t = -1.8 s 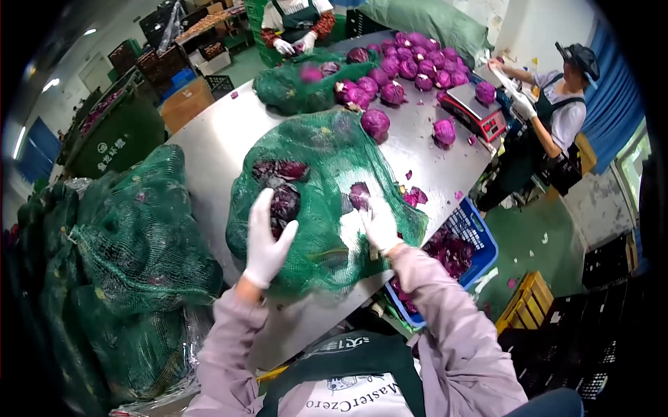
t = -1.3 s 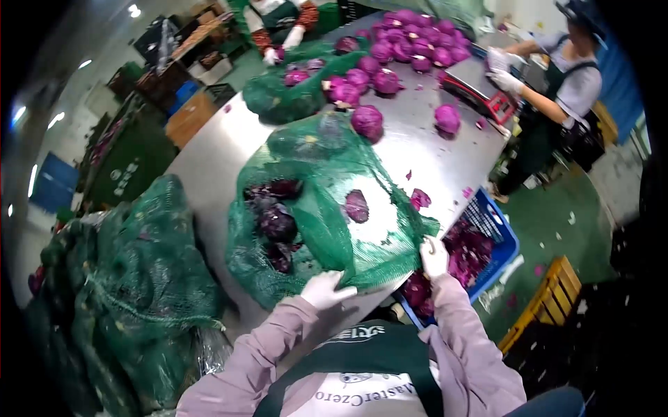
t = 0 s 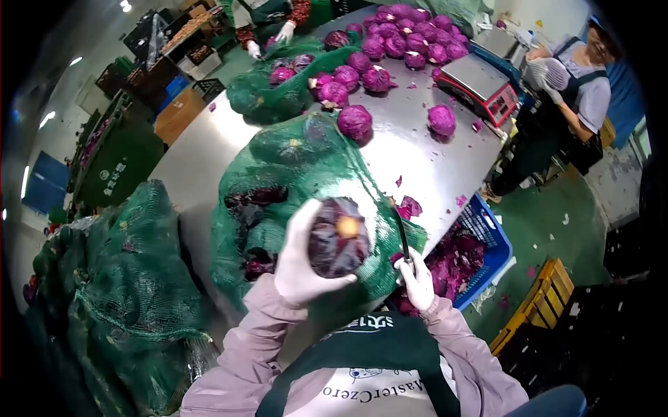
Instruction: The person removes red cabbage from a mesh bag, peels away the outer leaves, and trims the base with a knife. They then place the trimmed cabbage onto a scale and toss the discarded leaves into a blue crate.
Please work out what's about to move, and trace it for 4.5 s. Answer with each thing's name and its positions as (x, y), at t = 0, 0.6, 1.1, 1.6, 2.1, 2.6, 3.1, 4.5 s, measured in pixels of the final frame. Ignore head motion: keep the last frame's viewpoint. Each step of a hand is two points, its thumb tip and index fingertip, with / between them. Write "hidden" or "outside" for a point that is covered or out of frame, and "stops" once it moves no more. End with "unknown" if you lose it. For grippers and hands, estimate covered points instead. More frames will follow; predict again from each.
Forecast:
red cabbage: (337, 238) (394, 264) (395, 261) (390, 284) (374, 256) (375, 255) (372, 265) (372, 275)
curved knife: (403, 240) (408, 274) (406, 267) (407, 268) (395, 257) stops
left hand: (351, 276)/(318, 203) (399, 287)/(385, 243) (401, 281)/(386, 241) (392, 312)/(385, 264) (380, 266)/(360, 235) (382, 264)/(366, 234) (381, 267)/(363, 238) (381, 279)/(357, 254)
right hand: (402, 264)/(402, 250) (414, 295)/(415, 284) (408, 270)/(408, 267) (405, 285)/(404, 273) (395, 272)/(402, 254) (404, 239)/(404, 243) (389, 252)/(392, 250) (394, 271)/(399, 272)

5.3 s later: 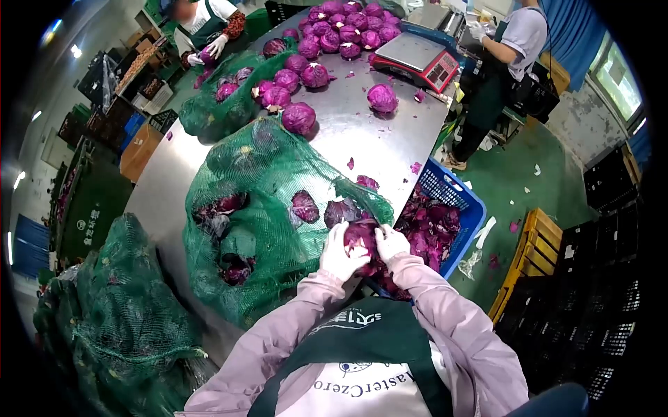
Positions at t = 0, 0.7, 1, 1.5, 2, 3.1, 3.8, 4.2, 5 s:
red cabbage: (361, 244) (353, 231) (360, 234) (356, 238) (364, 235) (366, 252) (357, 259) (338, 236) (336, 240)
curved knife: (373, 220) (360, 211) (371, 209) (397, 224) (361, 208) (364, 233) (387, 234) (392, 224) hidden
left hand: (366, 259)/(345, 223) (366, 246)/(338, 215) (367, 252)/(347, 214) (367, 250)/(338, 224) (375, 251)/(345, 213) (377, 270)/(346, 231) (362, 277)/(345, 241) (339, 241)/(326, 221) (347, 250)/(322, 218)
right hand: (375, 230)/(381, 226) (360, 232)/(364, 215) (371, 219)/(379, 219) (389, 239)/(392, 242) (366, 221)/(368, 212) (366, 248)/(375, 239) (380, 256)/(390, 248) (374, 244)/(391, 208) (353, 262)/(358, 242)

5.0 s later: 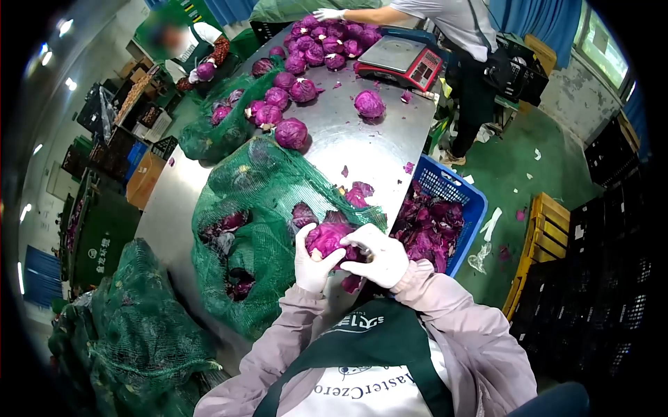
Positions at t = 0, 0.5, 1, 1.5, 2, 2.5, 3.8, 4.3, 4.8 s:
red cabbage: (329, 244) (334, 248) (334, 245) (329, 238) (334, 244) (336, 269) (332, 283) (331, 276) (335, 276)
curved knife: hidden hidden (358, 240) (348, 237) (383, 213) (376, 242) (356, 262) (360, 264) (358, 245)
left hand: (342, 253)/(315, 225) (329, 242)/(321, 229) (317, 234)/(317, 229) (297, 232)/(335, 222) (307, 237)/(349, 235) (310, 245)/(341, 244) (329, 263)/(340, 263) (325, 257)/(335, 253) (329, 260)/(337, 251)
right hand: (346, 264)/(349, 243) (356, 256)/(363, 238) (348, 263)/(357, 232) (342, 262)/(363, 217) (370, 245)/(367, 225) (373, 271)/(367, 235) (365, 285)/(354, 264) (371, 290)/(371, 291) (357, 284)/(357, 278)

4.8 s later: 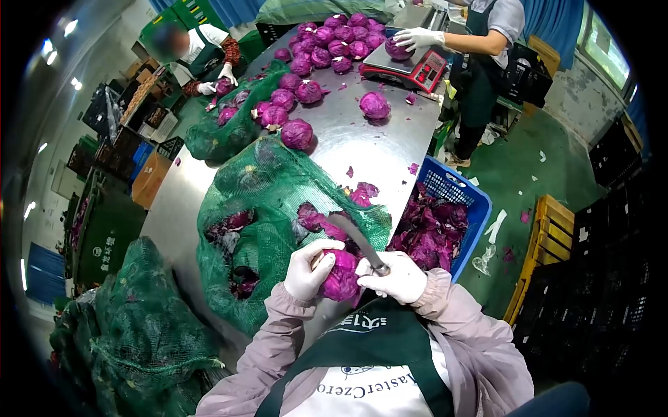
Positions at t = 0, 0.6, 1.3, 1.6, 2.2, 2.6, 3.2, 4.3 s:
green mesh bag: (279, 229) (279, 229) (267, 233) (268, 241) (276, 232) stops
red cabbage: (339, 275) (339, 255) (385, 179) (388, 127) stops
red cabbage: hidden hidden hidden (231, 288) (273, 276) (298, 233) (378, 244) (364, 256)
curved knife: (362, 243) (365, 231) (400, 210) (374, 221) (308, 248) (322, 224) (413, 238) (387, 248)
left hand: (333, 258)/(341, 249) (311, 233)/(346, 229) (245, 267)/(243, 259) (246, 312)/(242, 307) (290, 304)/(260, 295) (301, 241)/(276, 234) (385, 263)/(362, 227) (370, 273)/(349, 245)
right hand: (360, 282)/(360, 275) (360, 266)/(361, 229) (395, 184)/(387, 190) (280, 263)/(269, 251) (309, 267)/(310, 260) (313, 233)/(316, 226) (410, 259)/(411, 246) (388, 262)/(388, 254)

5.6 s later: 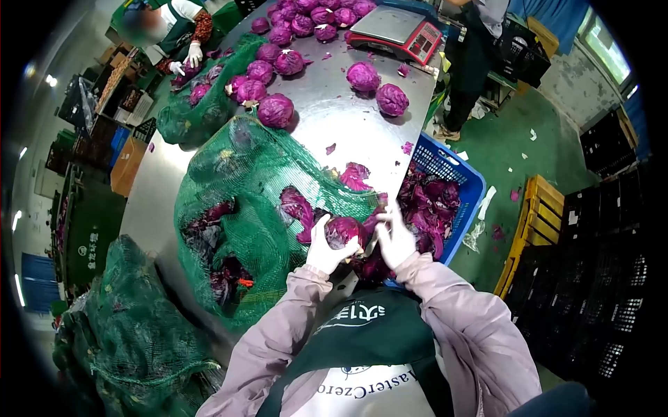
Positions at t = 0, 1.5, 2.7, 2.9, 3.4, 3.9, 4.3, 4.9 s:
red cabbage: (343, 236) (334, 235) (318, 253) (321, 250) (321, 251) (330, 249) (315, 260) (331, 247)
curved knife: (387, 221) (354, 230) (371, 214) (327, 236) (373, 195) (350, 221) (330, 243) (334, 252)
left hand: (355, 245)/(326, 216) (342, 243)/(314, 234) (312, 248)/(302, 238) (321, 242)/(309, 233) (312, 249)/(300, 236) (337, 249)/(314, 237) (322, 264)/(297, 250) (344, 258)/(314, 235)
right hand: (378, 226)/(392, 199) (361, 250)/(364, 229) (365, 217)/(373, 205) (338, 250)/(337, 230) (367, 209)/(370, 210) (346, 242)/(349, 232) (337, 257)/(344, 255) (341, 263)/(338, 233)

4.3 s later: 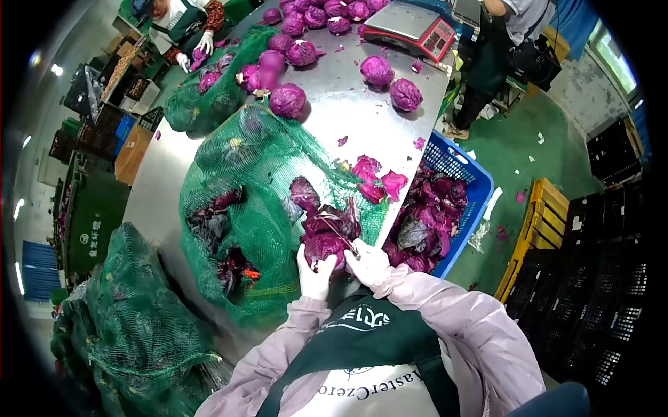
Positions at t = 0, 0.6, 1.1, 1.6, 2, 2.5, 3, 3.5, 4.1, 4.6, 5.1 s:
red cabbage: (325, 252) (342, 240) (346, 238) (339, 243) (338, 239) (336, 254) (332, 262) (342, 237) (347, 253) (344, 253) (341, 250)
curved knife: (340, 236) (345, 245) (340, 237) (335, 230) (351, 224) (347, 216) (358, 216) hidden hidden (350, 239) (343, 237)
left hand: (332, 257)/(306, 242) (354, 251)/(324, 228) (357, 256)/(329, 225) (345, 256)/(322, 229) (347, 253)/(325, 224) (339, 272)/(325, 234) (342, 279)/(318, 242) (326, 233)/(337, 223) (332, 243)/(346, 246) (319, 240)/(352, 235) (339, 247)/(322, 238)
right hand: (347, 250)/(353, 249) (352, 257)/(350, 226) (358, 228)/(357, 221) (346, 256)/(349, 237) (349, 230)/(351, 224) (349, 232)/(345, 226) (364, 226)/(370, 226) (377, 243)/(385, 214) (375, 235)/(376, 233) (356, 263)/(359, 236) (354, 258)/(364, 244)

